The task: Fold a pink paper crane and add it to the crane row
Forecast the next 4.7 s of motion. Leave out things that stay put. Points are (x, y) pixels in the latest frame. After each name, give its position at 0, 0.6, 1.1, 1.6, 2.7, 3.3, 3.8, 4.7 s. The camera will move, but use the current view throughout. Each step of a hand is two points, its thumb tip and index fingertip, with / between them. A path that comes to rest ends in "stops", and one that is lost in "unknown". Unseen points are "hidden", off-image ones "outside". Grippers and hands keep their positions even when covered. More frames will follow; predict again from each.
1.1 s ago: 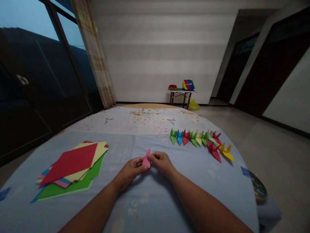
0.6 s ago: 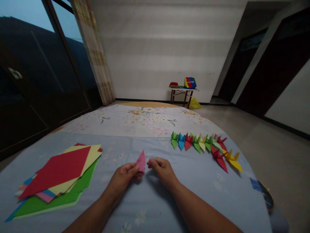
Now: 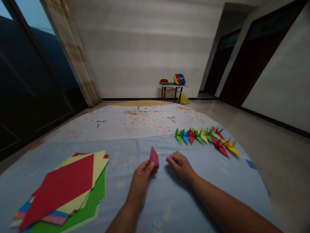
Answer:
pink paper crane: (154, 159) (151, 156) (154, 158) (155, 159) (158, 153) (158, 153) (158, 152) (154, 155)
left hand: (156, 163)/(156, 161) (154, 163)/(153, 160) (159, 166)/(159, 164) (160, 166)/(158, 163) (158, 157)/(161, 155) (160, 158)/(161, 155) (159, 158)/(160, 154) (161, 160)/(158, 154)
right hand: (169, 159)/(169, 165) (163, 161)/(163, 165) (159, 164)/(158, 165) (158, 165)/(159, 167) (162, 156)/(163, 152) (160, 163)/(161, 155) (161, 160)/(160, 154) (163, 161)/(159, 154)

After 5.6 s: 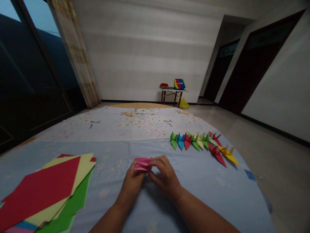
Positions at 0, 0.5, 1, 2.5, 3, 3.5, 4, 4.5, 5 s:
pink paper crane: (143, 164) (149, 160) (152, 158) (151, 161) (153, 163) (155, 173) (155, 171) (155, 172) (155, 176)
left hand: (150, 168)/(148, 160) (152, 166)/(149, 159) (151, 167)/(150, 164) (150, 165)/(149, 160) (153, 167)/(150, 161) (155, 179)/(156, 180) (157, 187)/(161, 183) (155, 189)/(159, 179) (156, 189)/(161, 179)
right hand: (150, 172)/(147, 165) (154, 162)/(153, 162) (154, 162)/(155, 161) (154, 161)/(154, 165) (154, 164)/(156, 167) (156, 174)/(160, 175) (155, 172)/(159, 169) (155, 167)/(159, 168) (152, 166)/(158, 165)

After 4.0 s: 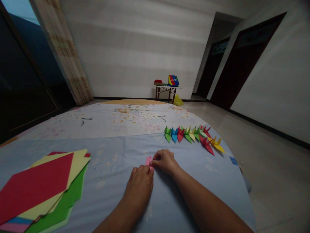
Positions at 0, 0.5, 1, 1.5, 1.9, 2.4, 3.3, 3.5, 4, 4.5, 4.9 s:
left hand: (152, 176)/(155, 173) (150, 178)/(154, 170) (151, 179)/(155, 169) (151, 180)/(155, 172) (151, 178)/(155, 169) (152, 178)/(156, 168) (151, 178)/(157, 170) (151, 187)/(154, 170) (155, 186)/(156, 169) (148, 170)/(147, 171) (147, 168)/(147, 166)
right hand: (150, 163)/(154, 161) (150, 159)/(153, 161) (147, 159)/(153, 158) (153, 154)/(155, 156) (152, 162)/(152, 164) (153, 161)/(151, 163) (152, 161)/(151, 161) (150, 163)/(151, 161) (151, 163)/(152, 161) (151, 158)/(156, 165) (150, 157)/(153, 161)

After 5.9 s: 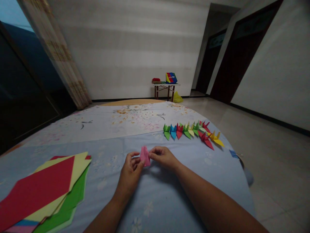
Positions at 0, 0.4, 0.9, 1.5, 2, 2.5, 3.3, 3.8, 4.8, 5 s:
left hand: (144, 160)/(140, 154) (145, 159)/(141, 154) (146, 159)/(140, 151) (145, 159)/(140, 154) (147, 161)/(144, 153) (147, 161)/(146, 157) (146, 160)/(146, 158) (146, 159)/(147, 157) (146, 159)/(147, 160) (146, 160)/(146, 163)
right hand: (148, 154)/(149, 157) (149, 154)/(149, 157) (148, 154)/(149, 158) (147, 155)/(150, 155) (147, 157)/(148, 156) (147, 160)/(147, 159) (148, 163)/(146, 162) (145, 159)/(147, 158) stops

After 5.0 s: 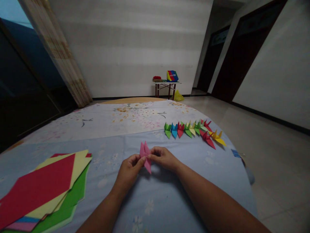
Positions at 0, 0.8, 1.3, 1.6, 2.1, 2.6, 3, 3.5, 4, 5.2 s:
pink paper crane: (146, 157) (148, 153) (141, 152) (143, 155) (144, 156) (145, 156) (144, 156) (145, 157) (146, 160) (144, 160)
left hand: (147, 158)/(147, 162) (143, 155)/(140, 152) (145, 155)/(145, 154) (145, 157)/(147, 155) (147, 159)/(149, 155) (149, 160)/(150, 156) (148, 159)/(150, 156) (148, 159)/(150, 156) (145, 156)/(149, 158) (145, 156)/(145, 156)
right hand: (147, 157)/(149, 158) (149, 152)/(152, 154) (149, 158)/(144, 156) (148, 154)/(147, 151) (149, 155)/(147, 150) (148, 155)/(147, 150) (147, 158)/(146, 152) (148, 158)/(146, 155) (148, 161)/(147, 160) (146, 158)/(149, 159)

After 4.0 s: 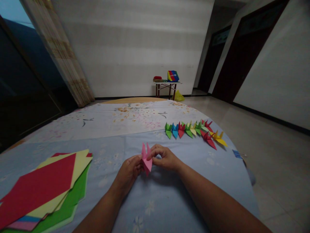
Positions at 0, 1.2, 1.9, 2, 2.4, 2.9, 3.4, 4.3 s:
pink paper crane: (147, 160) (145, 160) (145, 163) (145, 163) (149, 167) (154, 165) stops
left hand: (145, 156)/(150, 159) (146, 156)/(146, 156) (143, 154)/(145, 155) (144, 154)/(144, 155) (148, 157)/(149, 158) (152, 160)/(152, 160) (150, 158)/(152, 159) (153, 160)/(155, 162)
right hand: (149, 161)/(147, 160) (147, 158)/(150, 159) (147, 160)/(149, 162) (146, 161)/(150, 162) (147, 155)/(147, 154) (149, 151)/(152, 154) (148, 152)/(152, 154) (147, 154)/(151, 155)

